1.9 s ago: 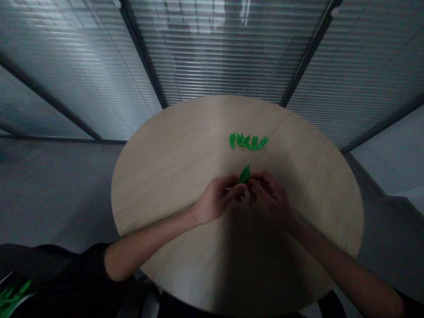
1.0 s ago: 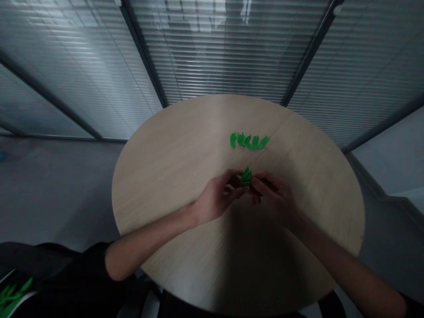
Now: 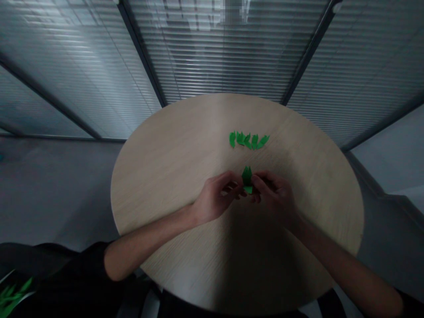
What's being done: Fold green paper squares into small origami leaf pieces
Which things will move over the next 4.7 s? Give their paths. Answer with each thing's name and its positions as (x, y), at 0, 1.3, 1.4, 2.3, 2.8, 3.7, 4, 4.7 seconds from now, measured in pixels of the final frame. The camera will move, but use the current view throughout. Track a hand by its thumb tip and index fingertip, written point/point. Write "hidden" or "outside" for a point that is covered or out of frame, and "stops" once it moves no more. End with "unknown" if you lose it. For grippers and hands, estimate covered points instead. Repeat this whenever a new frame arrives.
folded green origami leaf: (247, 180) (242, 190) (243, 190) (244, 194) stops
left hand: (243, 189)/(242, 190) (242, 176)/(244, 178) (242, 176)/(243, 178) (243, 181)/(238, 180) (243, 182)/(237, 180) (241, 178)/(240, 176) (241, 179)/(237, 177) (243, 187)/(236, 180)
right hand: (251, 175)/(249, 181) (242, 188)/(241, 193) (242, 187)/(241, 192) (242, 189)/(243, 196) (241, 189)/(243, 196) (240, 187)/(241, 193) (242, 187)/(242, 193) (241, 189)/(243, 196)

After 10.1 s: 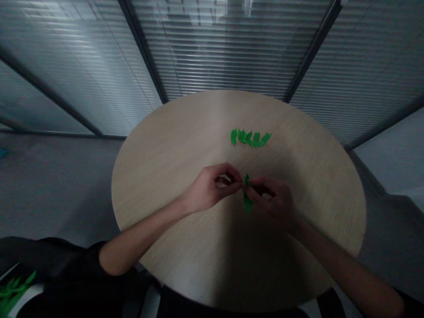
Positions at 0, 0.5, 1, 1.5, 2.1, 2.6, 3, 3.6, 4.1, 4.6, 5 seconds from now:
folded green origami leaf: (247, 193) (247, 193) (246, 193) (247, 191) (244, 192) (244, 187) (244, 187) (246, 181) (246, 181) (240, 184) (237, 184)
left hand: (244, 186)/(240, 184) (242, 184)/(241, 184) (241, 185)/(240, 184) (242, 170)/(242, 176) (243, 179)/(238, 182) (245, 177)/(238, 178) (244, 177)/(238, 178) (238, 176)/(237, 176) (233, 180)/(233, 180) (226, 176)/(226, 178) (220, 166)/(215, 171)
right hand: (243, 189)/(243, 192) (243, 187)/(244, 191) (242, 189)/(243, 192) (244, 185)/(244, 188) (243, 186)/(239, 189) (245, 181)/(243, 187) (245, 181)/(242, 186) (247, 178)/(246, 181) (246, 178)/(246, 181) (242, 182)/(242, 184) (241, 182)/(239, 182)

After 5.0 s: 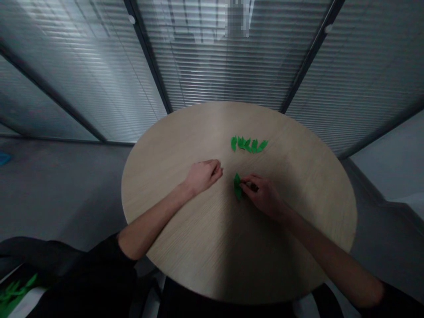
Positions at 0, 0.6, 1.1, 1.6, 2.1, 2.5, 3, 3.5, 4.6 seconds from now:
folded green origami leaf: (237, 186) (237, 185) (237, 185) (237, 185) (237, 185) (237, 185) (237, 185) (226, 157) (226, 143)
left hand: (221, 170)/(216, 174) (212, 166)/(203, 174) (210, 163)/(203, 172) (210, 163)/(203, 172) (211, 163)/(202, 171) (211, 163)/(204, 170) (212, 164)/(206, 168) stops
right hand: (241, 184)/(239, 185) (259, 172)/(268, 183) (266, 172)/(273, 182) (267, 171)/(274, 182) (267, 172)/(275, 182) (266, 172)/(274, 181) (241, 181)/(238, 176) (229, 153)/(228, 155) (234, 137)/(233, 132)

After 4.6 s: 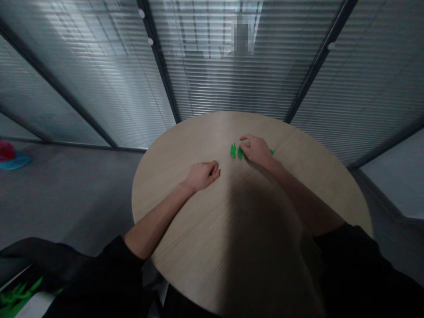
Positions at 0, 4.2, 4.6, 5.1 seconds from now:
green paper square: hidden (164, 217) (233, 203) (244, 205)
left hand: (219, 171)/(213, 175) (160, 227)/(175, 215) (240, 221)/(240, 213) (228, 179)/(220, 186)
right hand: (241, 145)/(240, 140) (258, 177)/(256, 179) (261, 177)/(259, 179) (263, 181)/(267, 191)

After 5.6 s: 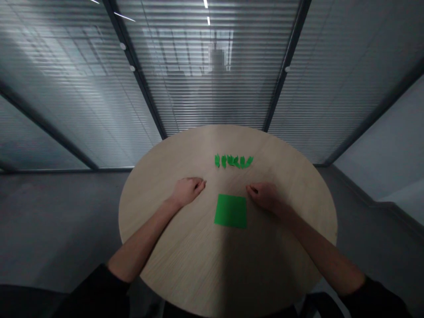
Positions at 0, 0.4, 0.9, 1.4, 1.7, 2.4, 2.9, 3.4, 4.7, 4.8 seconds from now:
green paper square: (231, 211) (231, 211) (231, 211) (231, 211) (231, 211) (231, 211) (231, 211) (231, 211) (232, 188) (234, 186)
left hand: (206, 182)/(199, 192) (205, 182)/(198, 191) (205, 182)/(198, 192) (205, 182)/(198, 191) (205, 182)/(199, 191) (205, 182)/(198, 191) (205, 182)/(199, 190) (226, 201)/(223, 190) (230, 185)/(226, 187) (231, 185)/(228, 187)
right hand: (247, 187)/(252, 197) (248, 187)/(253, 197) (248, 186)/(253, 196) (248, 187)/(254, 196) (248, 187)/(254, 196) (248, 187)/(255, 196) (248, 187)/(254, 196) (248, 186)/(254, 195) (240, 186)/(240, 188) (242, 184)/(242, 186)

